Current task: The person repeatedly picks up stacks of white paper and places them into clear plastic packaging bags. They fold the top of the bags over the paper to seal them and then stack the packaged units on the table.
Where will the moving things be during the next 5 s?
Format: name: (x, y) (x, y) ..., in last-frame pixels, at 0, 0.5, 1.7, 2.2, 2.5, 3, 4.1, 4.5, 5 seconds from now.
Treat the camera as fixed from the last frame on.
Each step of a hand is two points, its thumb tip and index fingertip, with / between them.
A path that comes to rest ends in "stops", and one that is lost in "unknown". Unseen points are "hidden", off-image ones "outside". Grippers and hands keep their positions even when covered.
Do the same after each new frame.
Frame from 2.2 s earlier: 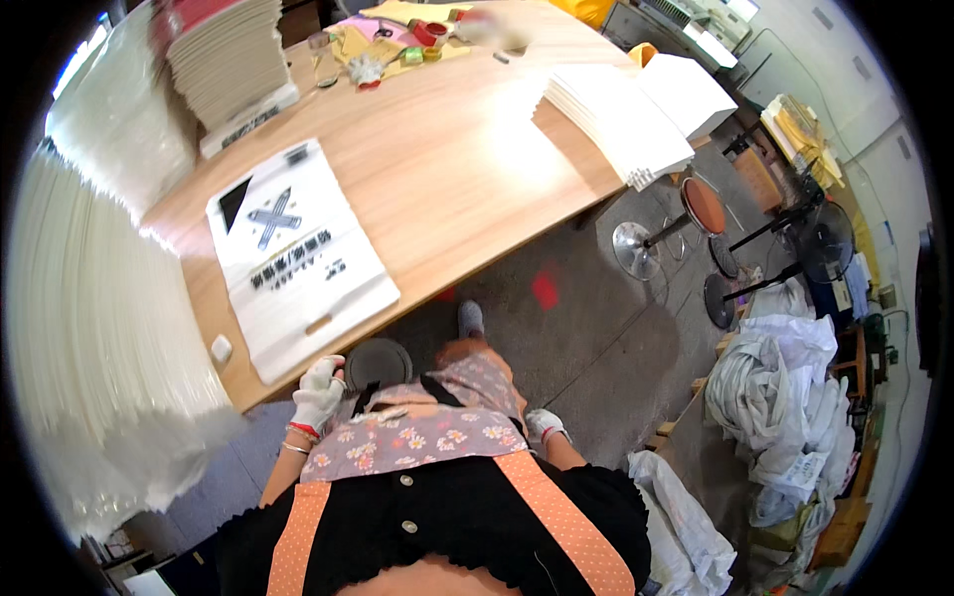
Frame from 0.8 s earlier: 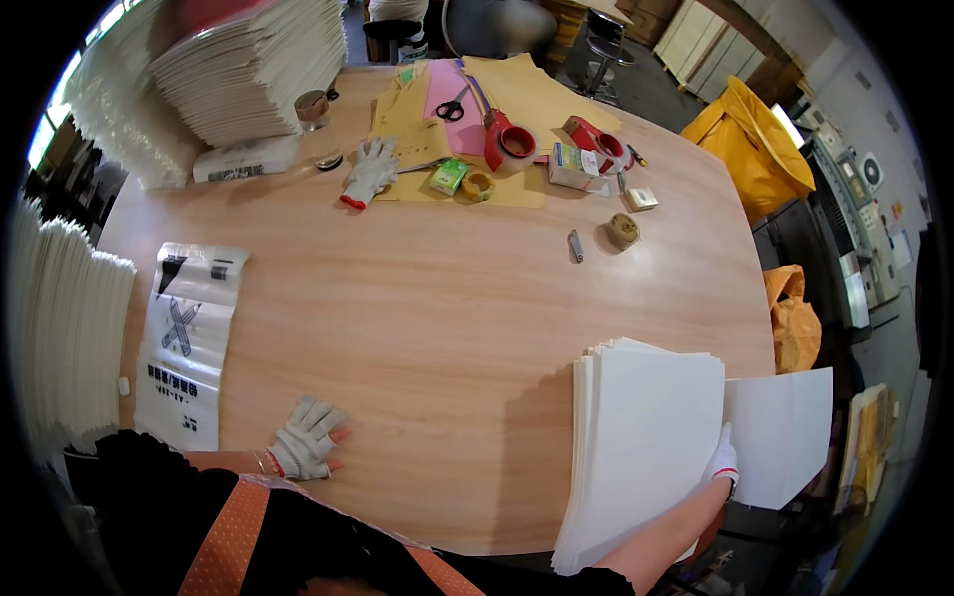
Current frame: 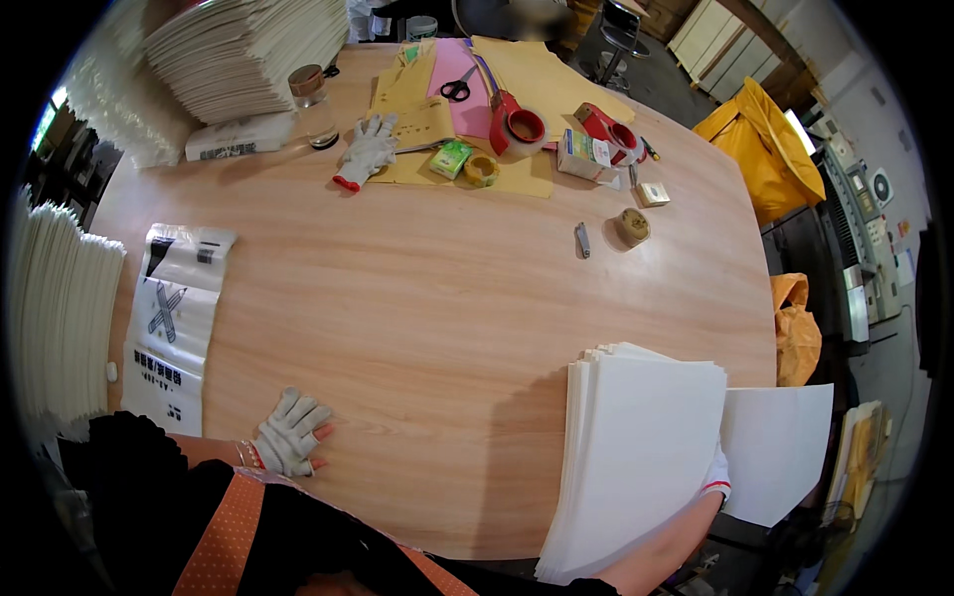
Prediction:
large stack of white paper: (638, 454) (587, 462) (335, 450) stops
left hand: (320, 469)/(325, 431) (317, 469)/(323, 433) (198, 440)/(205, 432) (167, 487)/(167, 488) (151, 464)/(153, 464) (135, 437)/(138, 435) (172, 440)/(174, 439) (170, 479)/(172, 474) (157, 520)/(152, 508)
right hand: (724, 428)/(698, 439) (689, 421)/(664, 426) (522, 441)/(551, 429) (201, 444)/(214, 423) (233, 455)/(244, 439) (235, 454)/(247, 438) (213, 450)/(220, 435) (213, 448)/(220, 429) (223, 445)/(227, 427)

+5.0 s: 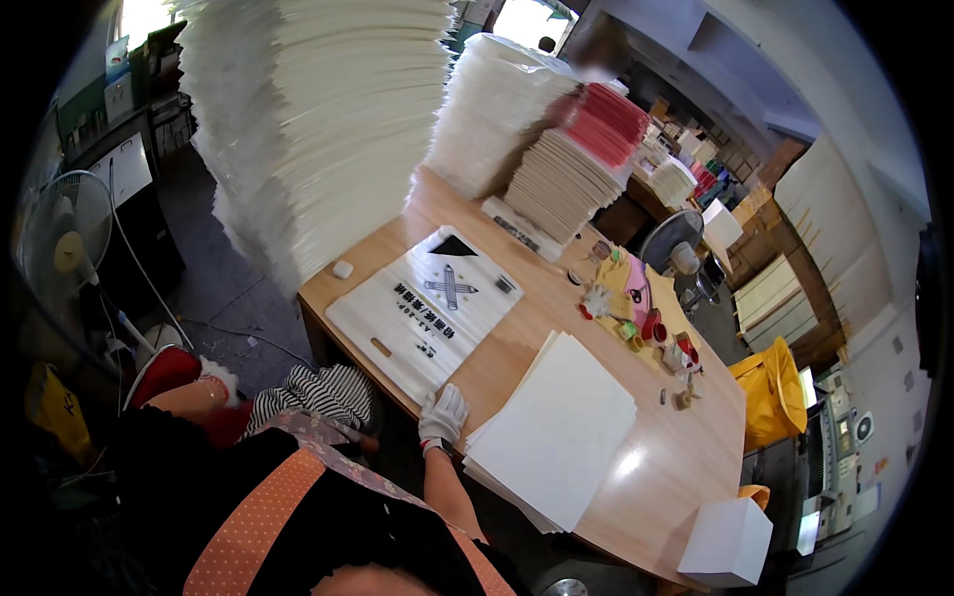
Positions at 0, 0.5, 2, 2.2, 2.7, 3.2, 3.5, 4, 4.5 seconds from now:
red chair: (171, 384) (184, 409) hidden hidden hidden hidden hidden hidden hidden
left hand: (236, 399)/(230, 384) (207, 396)/(204, 379) (316, 345)/(317, 344) (320, 348)/(320, 343) (301, 354)/(300, 349) (285, 369)/(279, 363) (304, 357)/(305, 344) (338, 347)/(341, 340) (384, 362)/(381, 355)
right hand: (430, 396)/(452, 386) (429, 408)/(450, 396) (451, 408)/(470, 400) (447, 412)/(467, 405) (413, 412)/(425, 405) (396, 444)/(413, 434) (409, 445)/(418, 444) (386, 446)/(398, 447) (389, 429)/(398, 431)

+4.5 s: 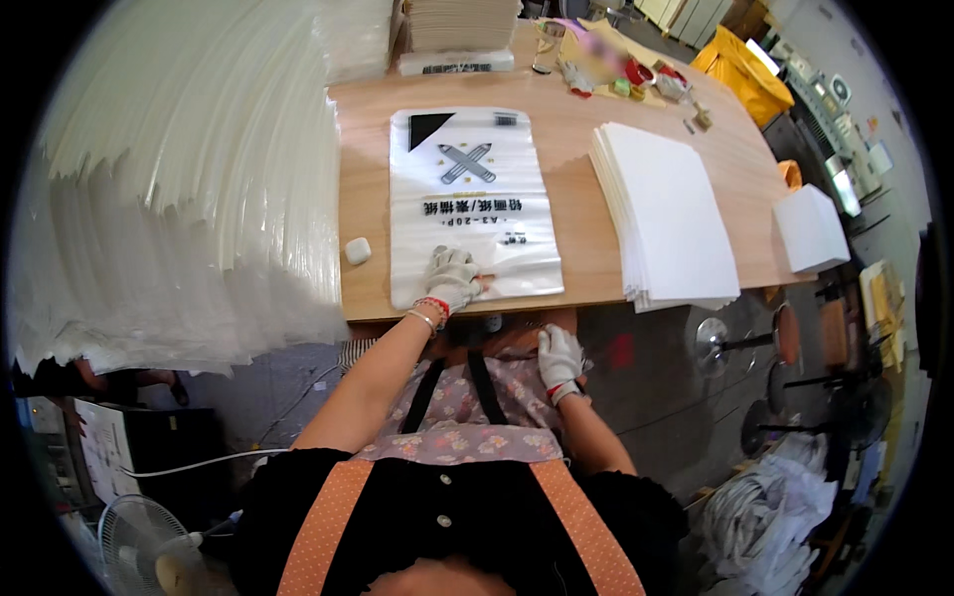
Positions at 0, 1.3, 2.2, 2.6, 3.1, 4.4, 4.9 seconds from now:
printed clear plastic bag: (471, 204) (473, 196) (494, 218) (496, 211) (496, 211) (480, 205) (488, 276)
thin sheaf of white paper: hidden hidden hidden (677, 211) (618, 297) (503, 289) (492, 298)
left hand: (486, 287)/(475, 283) (475, 244)/(480, 246) (470, 219)/(460, 183) (574, 327)/(582, 319) (565, 333)/(561, 324) (492, 308)/(513, 286) (435, 365)/(432, 368)
right hand: (543, 335)/(549, 329) (491, 239)/(478, 241) (617, 293)/(636, 262) (657, 268)/(667, 249) (670, 341)/(661, 332) (558, 270)/(566, 259) (552, 334)/(553, 317)

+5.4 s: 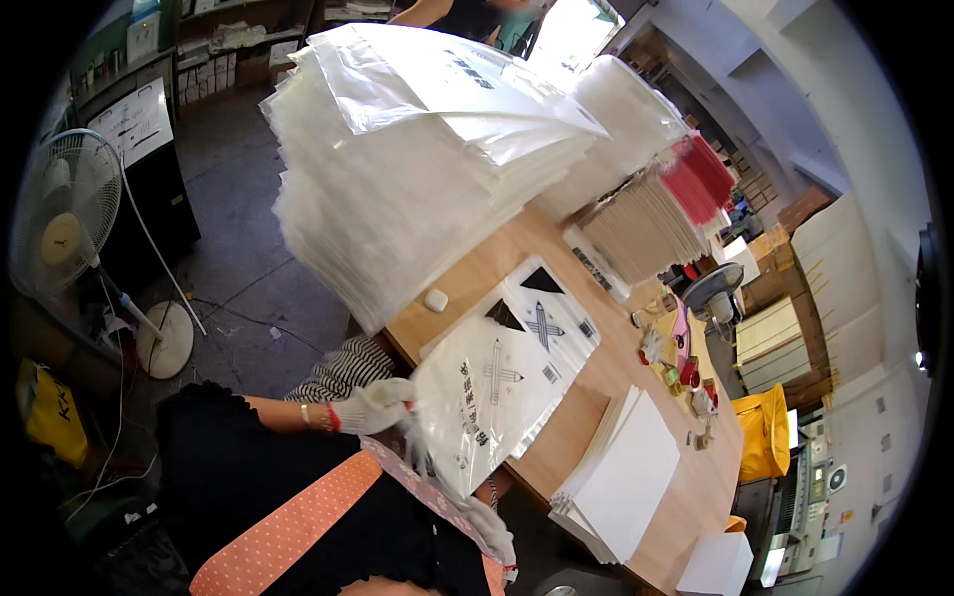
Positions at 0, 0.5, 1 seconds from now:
printed clear plastic bag: (477, 399) (541, 255) (444, 87)
thin sheaf of white paper: (474, 402) (539, 263) (445, 88)
left hand: (401, 407)/(408, 407) (424, 337)/(455, 316) (307, 24)/(312, 24)
right hand: (472, 513)/(465, 504) (547, 369)/(526, 342) (401, 221)/(386, 199)

